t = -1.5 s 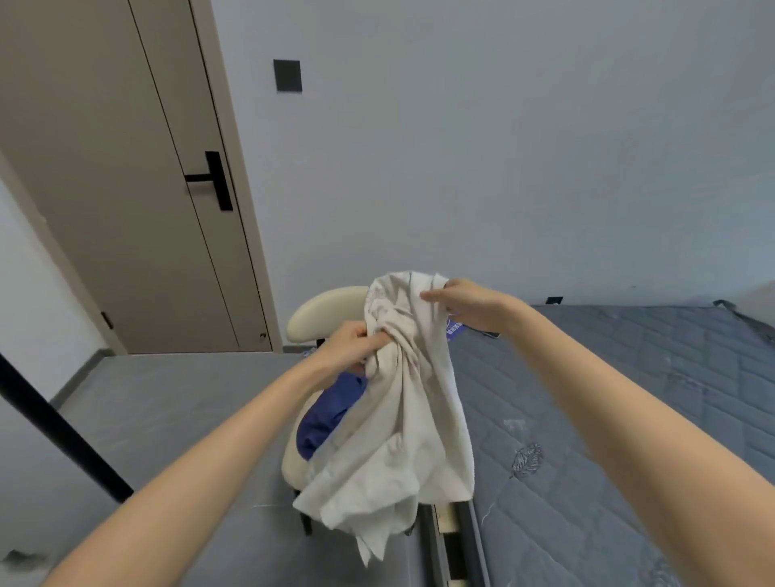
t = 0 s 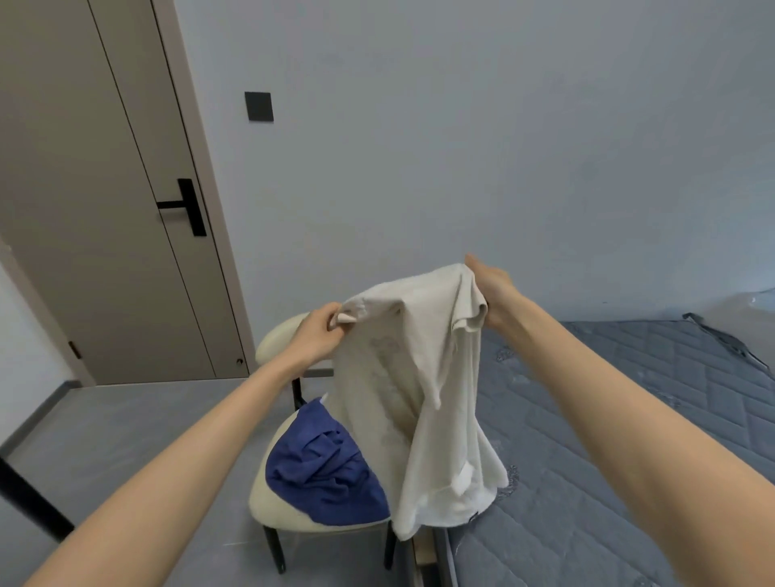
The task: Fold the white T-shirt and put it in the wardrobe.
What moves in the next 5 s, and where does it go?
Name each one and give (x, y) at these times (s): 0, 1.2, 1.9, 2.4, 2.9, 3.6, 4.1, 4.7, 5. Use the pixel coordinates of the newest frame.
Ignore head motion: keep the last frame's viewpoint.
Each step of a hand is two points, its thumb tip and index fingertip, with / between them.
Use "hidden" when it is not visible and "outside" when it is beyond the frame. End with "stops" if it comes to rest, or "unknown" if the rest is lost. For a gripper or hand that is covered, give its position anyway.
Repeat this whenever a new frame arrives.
white T-shirt: (418, 393) (391, 423) (424, 399) (453, 425) (450, 415) (510, 442) (579, 502) (524, 570) (539, 546)
left hand: (349, 321)/(355, 319) (340, 294)/(342, 306) (396, 379)/(370, 369) (355, 344)/(362, 348) (363, 309)/(365, 321) (452, 307)/(456, 319) (530, 286)/(503, 294) (534, 376)/(529, 377) (551, 363)/(543, 368)
right hand: (461, 260)/(455, 273) (371, 334)/(394, 329) (431, 237)/(424, 252) (525, 280)/(516, 291) (520, 302)/(528, 313) (739, 355)/(711, 349) outside (750, 494)/(737, 497) (713, 445)/(704, 449)

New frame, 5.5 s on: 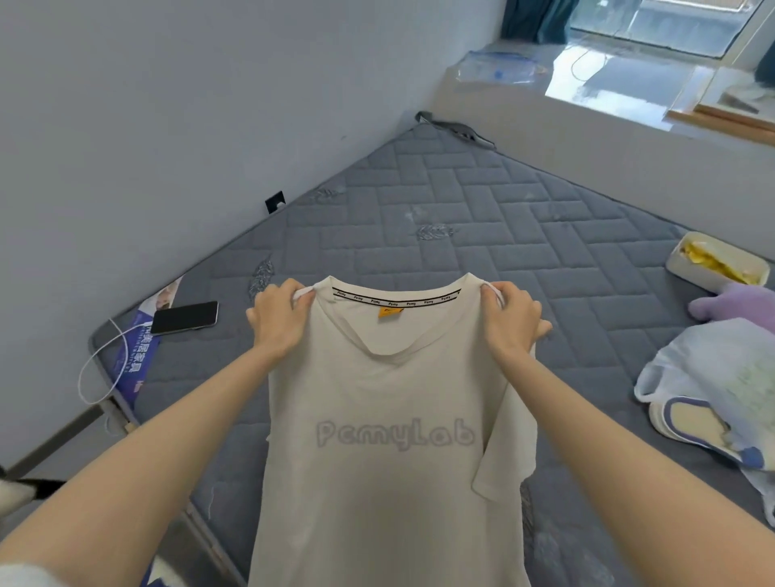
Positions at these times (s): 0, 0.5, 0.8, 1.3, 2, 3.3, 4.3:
white T-shirt: (394, 448) (390, 487) (390, 487) (390, 487) (390, 487) (348, 478) (361, 459)
left hand: (305, 288)/(302, 294) (318, 371)/(310, 351) (308, 409)/(306, 389) (280, 482)/(284, 454) (379, 496)/(375, 470) (482, 477)/(491, 450) (547, 468)/(534, 438)
right hand: (492, 285)/(485, 290) (441, 382)/(441, 370) (417, 423)/(414, 412) (391, 456)/(384, 440) (456, 431)/(450, 412) (512, 443)/(499, 430) (549, 384)/(555, 384)

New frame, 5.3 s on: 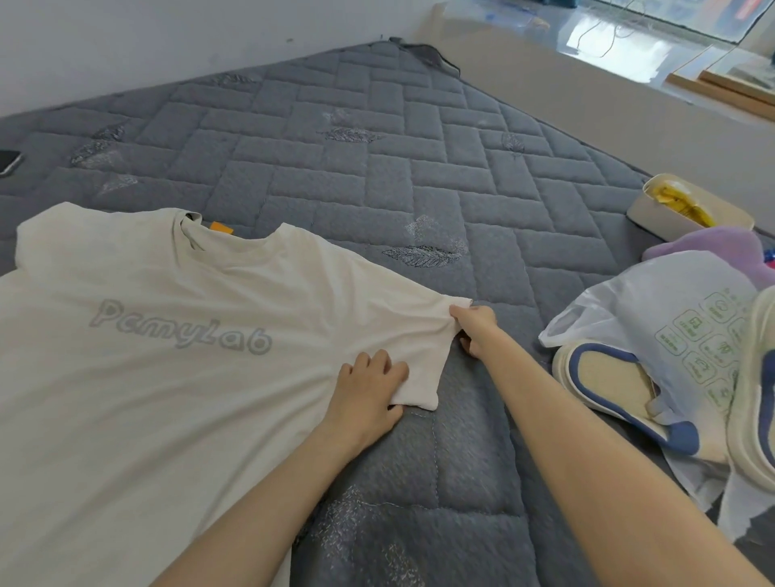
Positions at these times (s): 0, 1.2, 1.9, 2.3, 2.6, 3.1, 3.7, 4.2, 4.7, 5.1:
white T-shirt: (170, 387) (140, 410) (176, 407) (176, 407) (182, 387) (163, 389) (165, 383) (156, 362) (147, 366) (151, 362)
left hand: (402, 396)/(401, 370) (267, 374)/(261, 393) (75, 358)/(77, 346) outside outside outside outside outside outside outside
right hand: (450, 309)/(449, 311) (320, 309)/(318, 278) (216, 291)/(206, 286) (82, 317)/(76, 298) (63, 346)/(70, 307) (72, 304)/(72, 271) (81, 321)/(95, 288) outside (4, 263)/outside (4, 259)/outside

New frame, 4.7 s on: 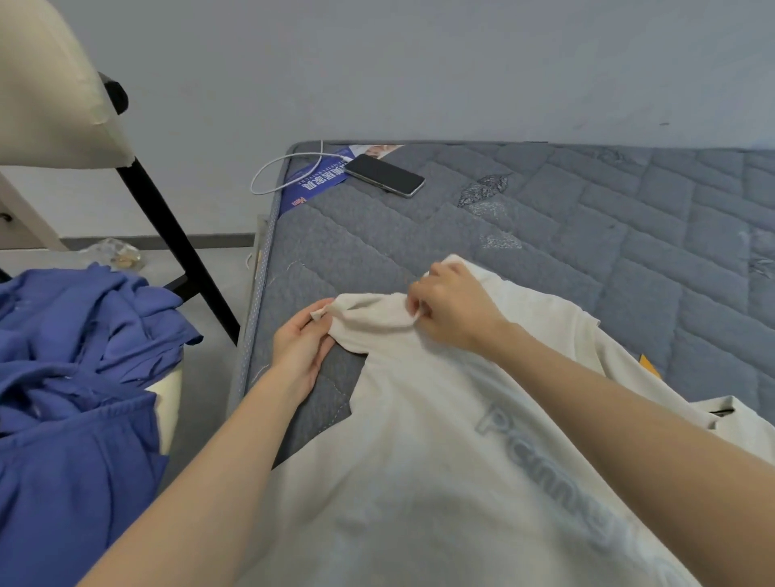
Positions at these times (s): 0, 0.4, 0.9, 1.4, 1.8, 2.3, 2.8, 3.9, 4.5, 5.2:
white T-shirt: (454, 460) (459, 457) (462, 452) (465, 449) (464, 450) (501, 502) (501, 507) (537, 515) (535, 507) outside
left hand: (331, 315)/(335, 303) (338, 323)/(341, 311) (336, 315)/(332, 304) (334, 314)/(332, 304) (355, 285)/(352, 272) (474, 393)/(472, 417) (405, 392)/(404, 399) (567, 356)/(578, 302) (549, 343)/(548, 314) (449, 403)/(473, 407)
right hand: (426, 309)/(411, 308) (422, 301)/(403, 292) (450, 249)/(456, 250) (482, 265)/(465, 256) (518, 226)/(487, 209) (573, 348)/(577, 350) (568, 356)/(581, 364) (750, 511)/outside (761, 521)/(774, 455) outside

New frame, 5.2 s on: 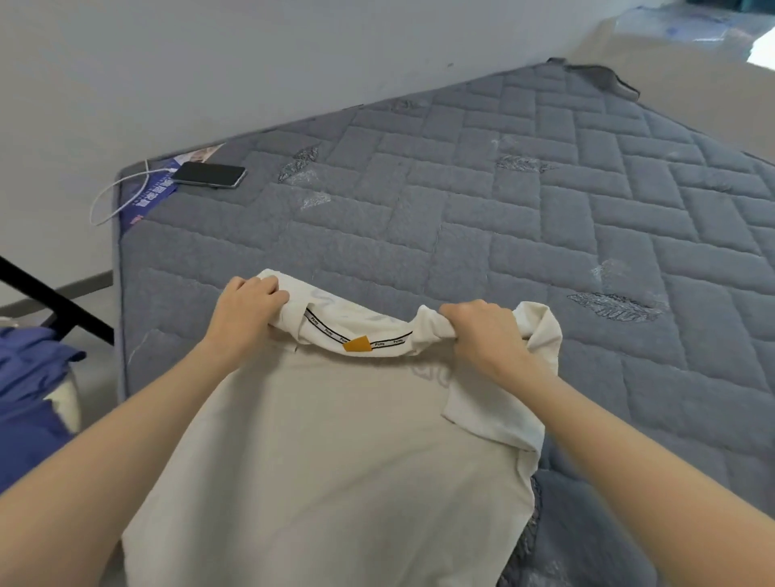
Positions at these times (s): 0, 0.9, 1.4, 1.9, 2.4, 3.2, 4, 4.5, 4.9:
white T-shirt: (351, 442) (331, 535) (333, 555) (317, 578) outside outside outside outside (347, 519)
left hand: (247, 317)/(263, 313) (205, 444)/(230, 431) (319, 501)/(347, 462) (351, 542)/(367, 494) outside outside outside outside/(351, 577) (307, 399)/(340, 360)
right hand: (467, 333)/(456, 327) (411, 553)/(383, 525) (512, 571)/(486, 507) outside outside outside outside (467, 572)/(451, 547) (481, 431)/(485, 391)

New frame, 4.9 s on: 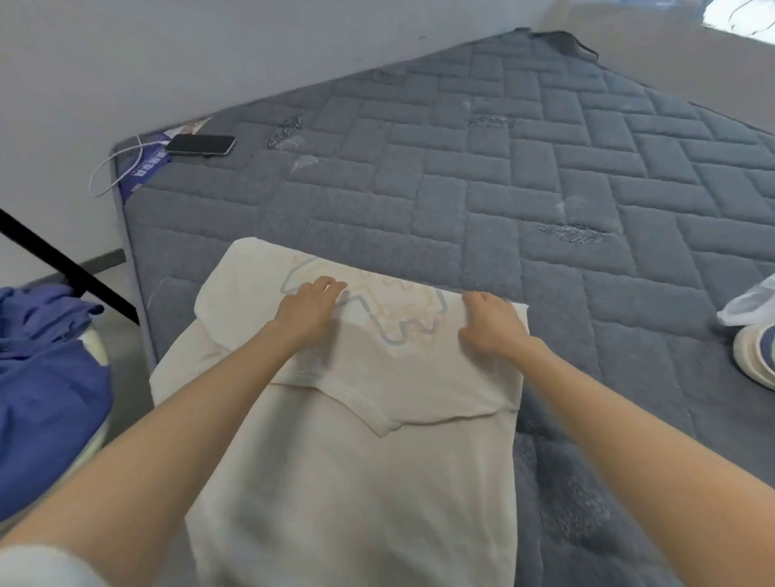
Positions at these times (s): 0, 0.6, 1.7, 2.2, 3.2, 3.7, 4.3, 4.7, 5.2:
white T-shirt: (357, 405) (363, 386) (379, 330) (367, 341) (354, 342) (361, 347) (372, 344) (369, 344) (370, 351)
left hand: (316, 310)/(341, 280) (293, 281)/(293, 256) (234, 271)/(250, 256) (229, 372)/(248, 340) (423, 376)/(448, 364) (424, 376)/(454, 367) (310, 392)/(347, 339) (247, 396)/(288, 336) (259, 416)/(289, 354)
right hand: (464, 327)/(466, 297) (462, 319)/(457, 304) (509, 289)/(491, 279) (520, 370)/(502, 362) (531, 415)/(521, 395) (584, 394)/(565, 386) (498, 393)/(474, 371) (522, 399)/(504, 388) (488, 427)/(486, 406)

